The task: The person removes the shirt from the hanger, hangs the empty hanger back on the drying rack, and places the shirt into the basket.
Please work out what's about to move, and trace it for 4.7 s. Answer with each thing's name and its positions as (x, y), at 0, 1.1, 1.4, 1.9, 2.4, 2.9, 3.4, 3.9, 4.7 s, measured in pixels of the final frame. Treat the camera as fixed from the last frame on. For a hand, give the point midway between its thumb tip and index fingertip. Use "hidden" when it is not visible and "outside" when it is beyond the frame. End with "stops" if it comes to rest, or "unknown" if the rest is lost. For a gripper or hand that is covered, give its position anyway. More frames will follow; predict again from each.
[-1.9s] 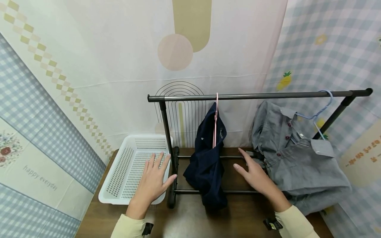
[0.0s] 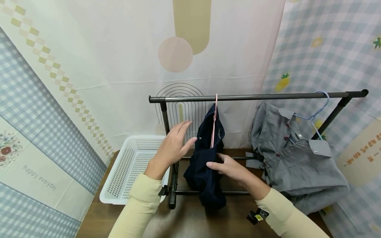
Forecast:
navy blue shirt: (206, 162) (205, 162) (206, 162) (206, 162) (207, 162) (207, 163) (211, 164) (216, 165) (221, 166)
pink wire hanger: (214, 130) (213, 131) (213, 131) (212, 131) (214, 131) (215, 133) (217, 136) (217, 139) (221, 143)
left hand: (195, 130) (205, 119) (209, 117) (212, 117) (216, 116) (218, 119) (220, 124) (220, 126) (226, 131)
right hand: (213, 156) (210, 160) (210, 160) (211, 160) (213, 159) (216, 161) (224, 163) (233, 161) (250, 157)

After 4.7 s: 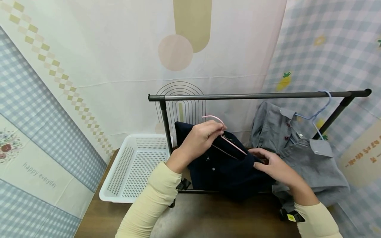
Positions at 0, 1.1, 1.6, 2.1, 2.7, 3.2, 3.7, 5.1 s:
navy blue shirt: (220, 165) (219, 168) (214, 166) (205, 168) (202, 169) (203, 171) (204, 171) (209, 170)
pink wire hanger: (220, 143) (223, 148) (215, 147) (204, 145) (200, 148) (199, 148) (198, 149) (195, 149)
left hand: (226, 131) (239, 134) (229, 129) (211, 122) (204, 124) (203, 128) (200, 128) (195, 130)
right hand: (250, 156) (250, 152) (240, 143) (230, 143) (223, 146) (225, 147) (229, 149) (246, 149)

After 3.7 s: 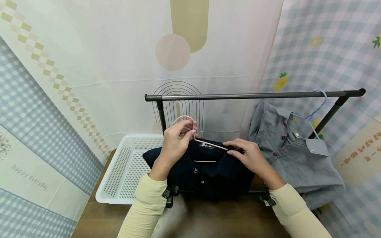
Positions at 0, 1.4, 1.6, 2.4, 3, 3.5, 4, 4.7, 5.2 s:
right hand: (226, 149) (243, 149) (244, 149) (248, 151) (249, 152) (248, 153) (248, 153) (244, 157) (242, 154)

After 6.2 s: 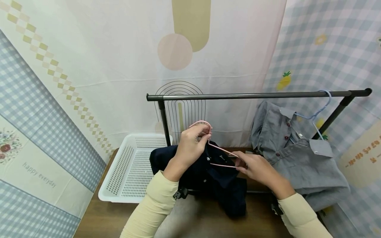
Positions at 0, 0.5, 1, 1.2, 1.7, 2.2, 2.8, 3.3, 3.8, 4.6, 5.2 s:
pink wire hanger: (208, 153) (210, 152) (215, 152) (215, 151) (222, 151) (229, 149) (247, 147) (260, 136) (270, 127) (274, 129) (274, 131)
left hand: (212, 132) (215, 133) (213, 140) (211, 142) (207, 142) (201, 140) (200, 132) (205, 133) (226, 151) (229, 177) (219, 171)
right hand: (235, 162) (237, 163) (241, 165) (242, 165) (248, 164) (257, 166) (279, 169) (286, 163) (288, 156) (287, 157) (289, 155)

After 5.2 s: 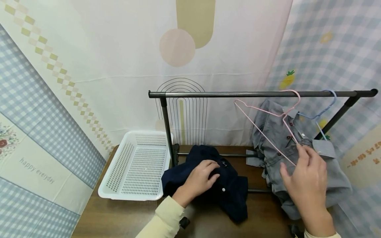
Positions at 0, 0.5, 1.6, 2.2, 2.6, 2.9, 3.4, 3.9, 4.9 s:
left hand: (221, 170) (201, 171) (204, 177) (206, 179) (202, 180) (191, 186) (188, 178) (204, 163) (216, 174)
right hand: (292, 155) (253, 160) (218, 186) stops

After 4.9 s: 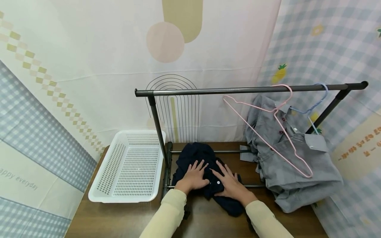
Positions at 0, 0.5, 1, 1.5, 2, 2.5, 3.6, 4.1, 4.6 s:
left hand: (211, 172) (207, 169) (206, 175) (206, 176) (206, 175) (205, 177) (205, 171) stops
right hand: (214, 182) (213, 182) (215, 181) (216, 176) (215, 173) (207, 174) (209, 175) stops

